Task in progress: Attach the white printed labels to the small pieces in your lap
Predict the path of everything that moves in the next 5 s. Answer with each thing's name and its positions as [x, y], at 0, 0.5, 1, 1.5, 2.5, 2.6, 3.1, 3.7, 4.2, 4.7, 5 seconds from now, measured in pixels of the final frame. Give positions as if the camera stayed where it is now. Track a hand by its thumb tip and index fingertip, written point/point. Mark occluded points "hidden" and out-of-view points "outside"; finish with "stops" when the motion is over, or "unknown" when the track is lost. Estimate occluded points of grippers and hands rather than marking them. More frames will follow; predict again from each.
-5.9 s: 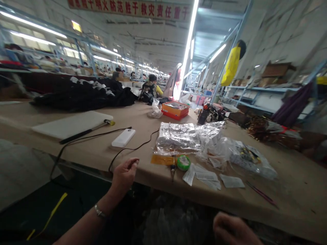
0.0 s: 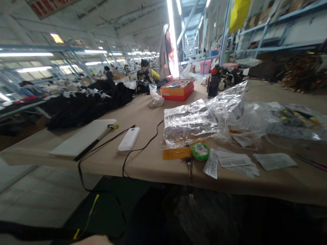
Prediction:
white printed label: hidden hidden hidden hidden [219, 206] [221, 207] [229, 209] [228, 205] [229, 211] [233, 214] [225, 214]
white printed label: hidden hidden hidden hidden hidden hidden [236, 192] [231, 210] hidden hidden hidden
white printed label: hidden hidden hidden hidden hidden hidden hidden hidden hidden [285, 178] [228, 214]

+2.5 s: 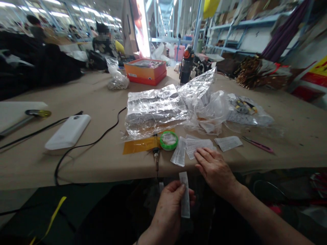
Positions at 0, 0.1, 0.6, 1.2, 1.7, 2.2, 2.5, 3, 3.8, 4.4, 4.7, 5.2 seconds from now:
white printed label: [184, 195] [186, 196] [193, 197] [192, 194] [193, 198] [196, 200] [189, 204] [190, 206] [190, 217] [195, 230] [193, 231] [190, 227]
white printed label: hidden hidden [199, 179] [194, 198] hidden hidden hidden hidden hidden hidden hidden hidden
white printed label: hidden hidden hidden hidden hidden [237, 159] [192, 202] hidden hidden hidden hidden hidden
left hand: [187, 184]/[187, 185] [188, 185]/[188, 186] [195, 181]/[198, 182] [199, 186]/[198, 187] [196, 185]/[192, 187] [197, 187]/[198, 190] [195, 191]/[195, 189] [194, 190]/[195, 191] [196, 205]/[201, 211] [201, 218]/[206, 224] [200, 218]/[204, 219] [197, 214]/[201, 217]
right hand: [197, 163]/[195, 153] [201, 165]/[195, 158] [204, 184]/[199, 186] [198, 207]/[190, 206] [227, 164]/[228, 148] [239, 169]/[234, 163] [196, 207]/[188, 207] [196, 216]/[188, 211] [190, 195]/[189, 192] [202, 223]/[191, 218] [199, 211]/[187, 215] [196, 207]/[183, 208]

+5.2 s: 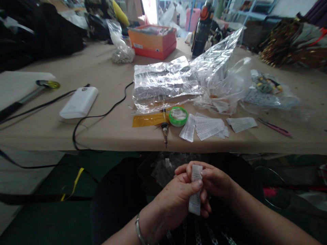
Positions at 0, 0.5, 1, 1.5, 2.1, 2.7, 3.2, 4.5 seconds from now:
white printed label: [196, 190] [191, 184] [184, 183] [177, 180] [174, 181] [175, 183] [173, 181] [166, 154]
left hand: [203, 181]/[206, 184] [200, 175]/[201, 184] [192, 171]/[192, 180] [183, 168]/[185, 181] [181, 166]/[181, 179] [184, 168]/[184, 179] [180, 165]/[181, 178] [165, 155]/[168, 158]
right hand: [203, 174]/[189, 175] [197, 170]/[188, 161] [191, 166]/[186, 158] [179, 162]/[181, 164] [176, 163]/[176, 164] [181, 167]/[174, 155] [176, 163]/[178, 165] [168, 154]/[168, 158]

